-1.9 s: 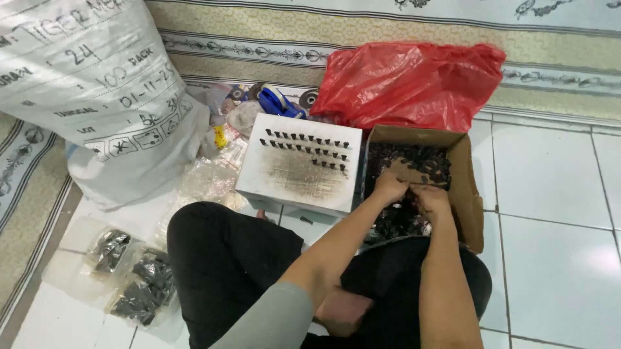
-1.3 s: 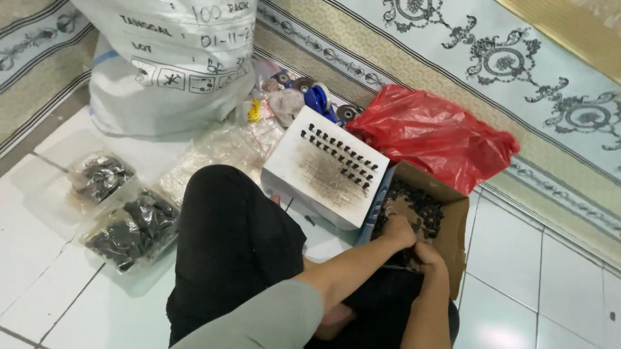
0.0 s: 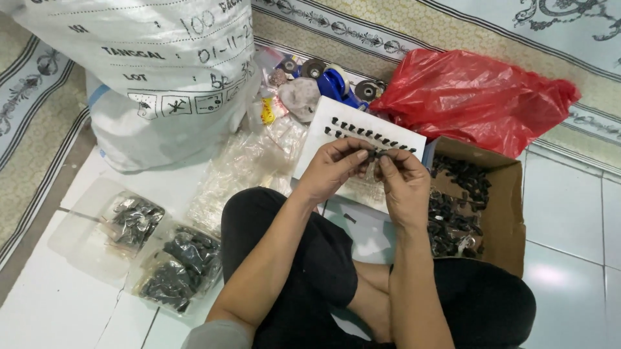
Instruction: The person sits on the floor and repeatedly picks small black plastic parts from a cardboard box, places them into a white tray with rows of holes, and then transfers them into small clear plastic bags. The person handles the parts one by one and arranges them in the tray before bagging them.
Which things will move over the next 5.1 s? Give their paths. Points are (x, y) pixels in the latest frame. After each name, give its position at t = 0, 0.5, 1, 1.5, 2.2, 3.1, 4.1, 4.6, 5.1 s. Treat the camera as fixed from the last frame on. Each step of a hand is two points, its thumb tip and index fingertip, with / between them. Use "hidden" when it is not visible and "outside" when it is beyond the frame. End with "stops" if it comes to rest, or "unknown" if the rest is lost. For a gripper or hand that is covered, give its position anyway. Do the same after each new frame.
left hand: (366, 153)/(372, 148) (378, 162)/(380, 156) (377, 160)/(379, 153) (379, 164)/(382, 157) (377, 164)/(380, 156) (360, 180)/(361, 158) (384, 181)/(387, 166) (438, 201)/(437, 207) (439, 204)/(438, 205)
right hand: (383, 157)/(382, 154) (383, 163)/(385, 166) (392, 164)/(391, 160) (384, 165)/(379, 167) (383, 165)/(379, 168) (380, 160)/(380, 156) (459, 189)/(461, 182) (451, 216)/(452, 212) (455, 211)/(458, 215)

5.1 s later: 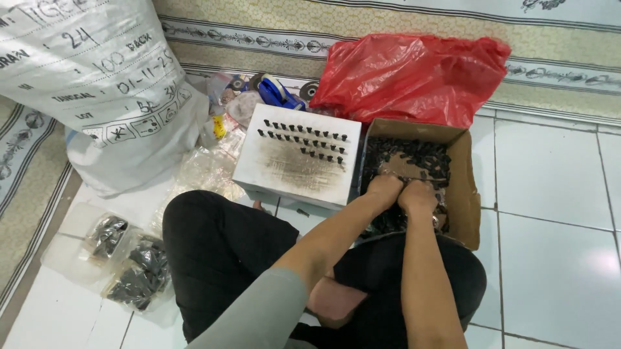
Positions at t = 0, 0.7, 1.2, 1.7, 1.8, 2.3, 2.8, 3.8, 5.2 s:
small black plastic part: hidden hidden hidden hidden (410, 181) (285, 156) (252, 145) (260, 147) (278, 133)
left hand: (392, 186)/(392, 189) (391, 190)/(392, 188) (396, 190)/(399, 191) (405, 197)/(410, 189) (408, 188)/(414, 180) (274, 163)/(277, 149) (238, 146)/(240, 138) (248, 146)/(248, 138) (256, 135)/(262, 125)
right hand: (405, 190)/(412, 195) (415, 200)/(415, 201) (413, 199)/(413, 201) (418, 189)/(417, 200) (410, 185)/(412, 192) (291, 159)/(292, 158) (255, 145)/(254, 144) (260, 145)/(260, 147) (276, 134)/(279, 130)

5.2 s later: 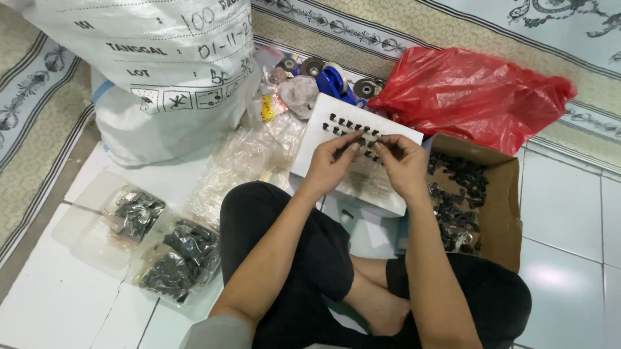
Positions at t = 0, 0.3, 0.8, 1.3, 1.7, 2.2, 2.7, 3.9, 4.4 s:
small black plastic part: (372, 142) (367, 148) (360, 149) stops
left hand: (360, 144)/(365, 133) (346, 163)/(347, 148) (352, 174)/(350, 153) (382, 180)/(386, 166) (445, 211)/(444, 215) (445, 209)/(439, 212) (442, 210)/(442, 210) (453, 223)/(448, 222) (443, 218)/(442, 223)
right hand: (375, 144)/(378, 140) (367, 151)/(368, 145) (360, 154)/(361, 151) (413, 160)/(418, 155) (453, 213)/(469, 200) (446, 216)/(441, 216) (457, 223)/(455, 224) (458, 226)/(457, 235) (463, 223)/(460, 230)

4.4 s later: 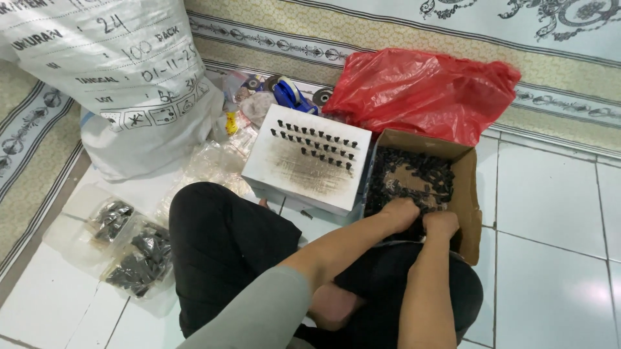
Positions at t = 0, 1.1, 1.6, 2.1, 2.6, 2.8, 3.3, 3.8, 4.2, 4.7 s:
small black plastic part: hidden (308, 156) (271, 120) (273, 123) (275, 126) (281, 120) (300, 145) (304, 148) (299, 151) (298, 150)
left hand: (407, 214)/(406, 218) (250, 119)/(256, 112) (248, 119)/(252, 109) (257, 122)/(261, 114) (262, 123)/(266, 118) (266, 119)/(269, 112) (275, 162)/(281, 144) (273, 159)/(280, 148) (274, 160)/(279, 149) (343, 185)/(346, 181)
right hand: (436, 219)/(430, 227) (298, 156)/(299, 157) (259, 115)/(260, 116) (258, 118)/(259, 121) (261, 121)/(260, 124) (269, 120)/(271, 116) (295, 146)/(295, 143) (298, 151)/(300, 147) (296, 152)/(298, 144) (409, 186)/(412, 181)

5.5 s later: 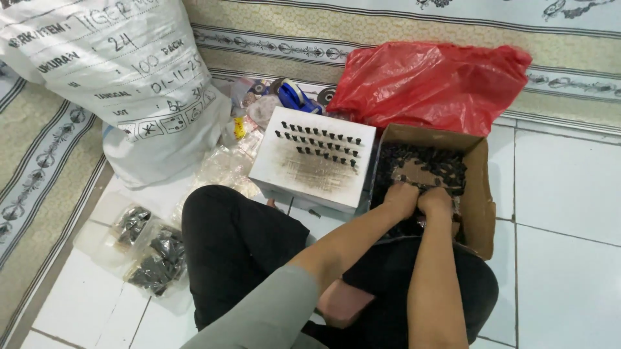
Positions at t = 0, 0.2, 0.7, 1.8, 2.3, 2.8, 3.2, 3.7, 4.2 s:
small black plastic part: hidden hidden hidden hidden hidden (440, 192) (382, 171) (296, 132) (288, 129)
left hand: (409, 197)/(408, 201) (405, 201)/(405, 197) (417, 196)/(418, 200) (422, 197)/(420, 191) (411, 203)/(409, 206) (362, 177)/(367, 173) (290, 145)/(295, 140) (281, 134)/(285, 127) (279, 132)/(283, 124)
right hand: (425, 201)/(425, 205) (430, 203)/(429, 206) (434, 199)/(436, 201) (426, 206)/(430, 210) (434, 205)/(431, 213) (443, 189)/(445, 194) (383, 172)/(387, 173) (297, 132)/(298, 131) (288, 130)/(289, 130)

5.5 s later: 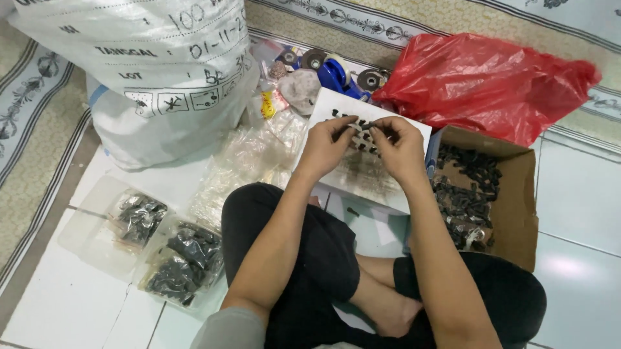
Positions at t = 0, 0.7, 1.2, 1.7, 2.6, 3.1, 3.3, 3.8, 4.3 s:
small black plastic part: (367, 125) (345, 141) stops
left hand: (353, 129)/(358, 118) (333, 159)/(335, 143) (335, 159)/(333, 143) (436, 195)/(443, 188) (460, 212)/(455, 217) (465, 211)/(463, 212) (464, 211)/(462, 209) (466, 203)/(461, 211) (464, 193)/(466, 187)
right hand: (373, 129)/(373, 124) (348, 143)/(349, 139) (347, 145)/(349, 139) (468, 178)/(469, 173) (474, 214)/(470, 220) (470, 217)/(465, 225) (467, 215)/(463, 224) (474, 216)/(468, 223) (492, 188)/(492, 190)

